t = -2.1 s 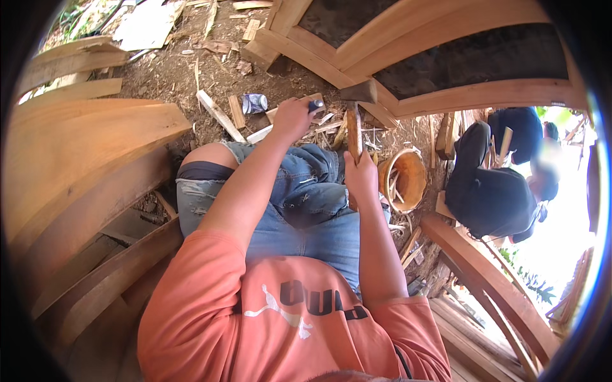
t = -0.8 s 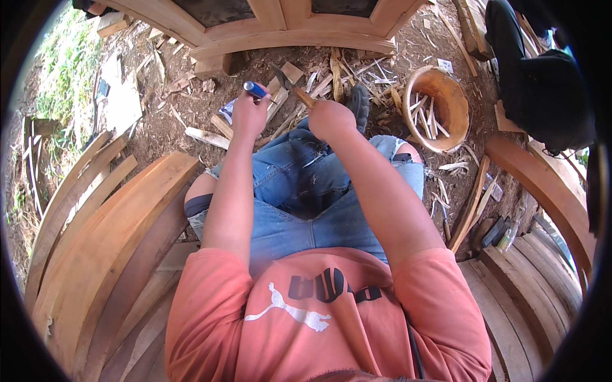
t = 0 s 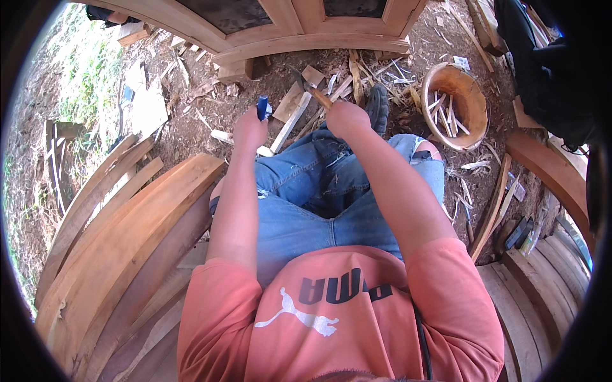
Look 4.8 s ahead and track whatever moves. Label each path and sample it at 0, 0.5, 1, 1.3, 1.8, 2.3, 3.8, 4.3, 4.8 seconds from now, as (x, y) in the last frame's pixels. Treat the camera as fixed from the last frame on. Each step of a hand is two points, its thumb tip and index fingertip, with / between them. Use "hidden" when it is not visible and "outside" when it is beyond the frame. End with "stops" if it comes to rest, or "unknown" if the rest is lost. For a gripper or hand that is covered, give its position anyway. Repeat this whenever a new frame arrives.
blue-handled screwdriver: (262, 109) (292, 109) (275, 104) (271, 102) (290, 117) (258, 105) (270, 104) stops
thin pale wooden strip: (291, 122) (300, 109) (291, 91) (287, 90) (291, 96) (302, 98) stops
left hand: (263, 120)/(256, 115) (294, 126)/(284, 115) (271, 113)/(267, 103) (274, 114)/(268, 104) (281, 116)/(282, 110) (271, 102)/(262, 106) (277, 104)/(275, 97) stops

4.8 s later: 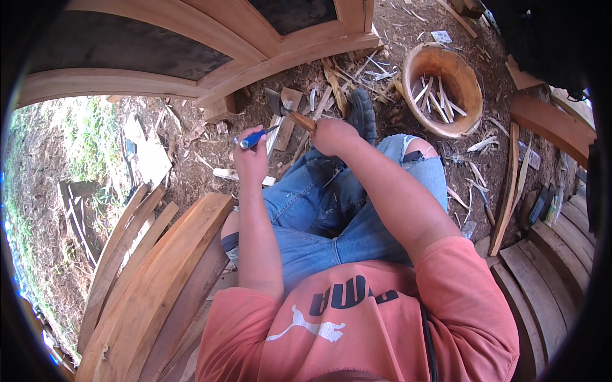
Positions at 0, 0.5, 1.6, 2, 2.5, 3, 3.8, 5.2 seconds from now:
wooden-handled hatchet: (295, 117) (296, 117) (293, 147) (289, 151) (294, 144) (286, 166) (290, 172) (285, 165)
blue-handled screwdriver: (255, 138) (273, 137) (270, 132) (274, 126) (272, 133) (270, 137) (268, 142) (247, 131)
left hand: (263, 136)/(260, 129) (281, 136)/(276, 128) (274, 132)/(272, 126) (284, 131)/(282, 125) (280, 134)/(274, 126) (279, 134)/(274, 128) (277, 137)/(274, 132) (255, 127)/(250, 122)
right hand: (315, 134)/(322, 134) (315, 135)/(321, 133) (323, 170)/(339, 162) (320, 177)/(335, 169) (324, 173)/(338, 164) (321, 183)/(333, 173) stops

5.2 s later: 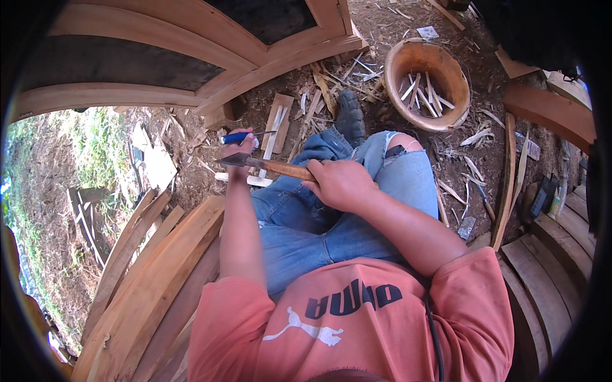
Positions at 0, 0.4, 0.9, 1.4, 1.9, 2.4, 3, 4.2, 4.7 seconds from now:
wooden-handled hatchet: (273, 166) (261, 167) (278, 157) (254, 163) (258, 161) (276, 154) (274, 154) (268, 160) (276, 157)
blue-handled screwdriver: (242, 138) (261, 142) (261, 138) (252, 137) (255, 142) (263, 140) (262, 140) (261, 142) (266, 140)
left hand: (250, 134)/(245, 130) (270, 139)/(266, 134) (270, 136)/(265, 132) (267, 135)/(263, 132) (267, 137)/(263, 134) (269, 139)/(265, 136) (270, 138)/(265, 134) (272, 140)/(267, 136) (276, 138)/(271, 133)
right hand: (306, 183)/(319, 174) (302, 185)/(313, 173) (307, 179)/(318, 169) (292, 179)/(302, 168) (293, 179)/(304, 168) (301, 175)/(313, 165) (302, 172)/(314, 164) (299, 177)/(309, 168) (306, 175)/(318, 167)

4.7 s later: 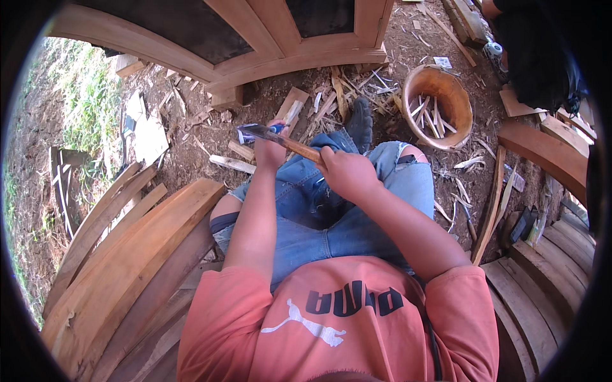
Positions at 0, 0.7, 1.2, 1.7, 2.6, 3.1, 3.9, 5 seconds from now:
wooden-handled hatchet: (290, 144) (304, 117) (300, 115) (297, 119) (303, 105) (303, 108) (304, 111) (304, 118)
blue-handled screwdriver: (275, 129) (251, 114) (239, 118) (245, 114) (282, 137) (276, 134) (279, 129) (277, 135)
thin pale wooden strip: (290, 117) (290, 117) (290, 117) (290, 117) (295, 127) (280, 141) (278, 135) (278, 142)
left hand: (286, 129)/(281, 123) (260, 115)/(255, 111) (249, 116)/(247, 115) (255, 114)/(250, 111) (285, 147)/(274, 142) (279, 138)/(274, 135) stops
right hand: (317, 167)/(329, 162) (319, 136)/(329, 134) (320, 136)/(328, 134) (315, 136)/(323, 136) (318, 124)/(327, 125) (322, 127)/(332, 127) (324, 130)/(333, 130) (323, 136)/(333, 136)

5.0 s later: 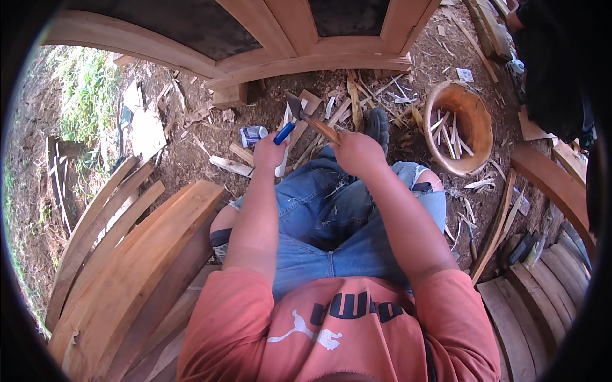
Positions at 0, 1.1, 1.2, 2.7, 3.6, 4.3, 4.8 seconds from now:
wooden-handled hatchet: (315, 123) (311, 118) (311, 118) (308, 117) (308, 116) (308, 116) (309, 106)
blue-handled screwdriver: (283, 135) (279, 124) (280, 124) (259, 130) (270, 128) (273, 136) (280, 128)
thin pale wooden strip: (284, 145) (284, 129) (284, 130) (254, 156) stops
left hand: (287, 141)/(280, 135) (282, 134)/(273, 125) (281, 134)/(273, 125) (273, 128)/(264, 123) (283, 126)/(273, 122) (286, 131)/(283, 125) (291, 125)/(289, 120)
right hand: (334, 145)/(345, 144) (330, 139)/(338, 140) (330, 139)/(338, 140) (325, 138)/(332, 138) (325, 138)/(331, 139) (323, 137)/(331, 139) (332, 145)/(345, 136)

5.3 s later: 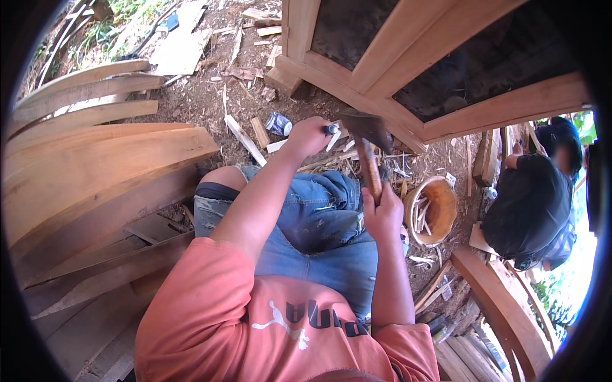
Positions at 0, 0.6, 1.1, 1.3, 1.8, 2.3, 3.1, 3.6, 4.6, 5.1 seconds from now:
wooden-handled hatchet: (368, 160) (360, 158) (378, 169) (376, 161) (368, 157) (363, 164) (358, 165) (365, 164) (366, 161) (373, 157)
blue-handled screwdriver: (330, 130) (334, 136) (334, 137) (334, 138) (334, 141) (329, 143) (325, 142) (329, 145) (333, 141) (337, 141)
left hand: (333, 134)/(329, 131) (335, 137)/(333, 138) (332, 140)/(332, 138) (333, 141)/(332, 137) (331, 144)/(331, 141) (328, 147)/(328, 144) (327, 144)/(329, 140) (329, 144)/(331, 139) (332, 146)/(332, 141) (334, 143)/(333, 138)
right hand: (364, 190)/(374, 190) (364, 175)/(377, 176) (370, 173)/(380, 171) (370, 175)/(378, 174) (367, 177)/(379, 177) (365, 181)/(376, 181) (363, 181)/(375, 179) (368, 177)/(378, 173) (368, 177)/(379, 172) (371, 173)/(382, 167)

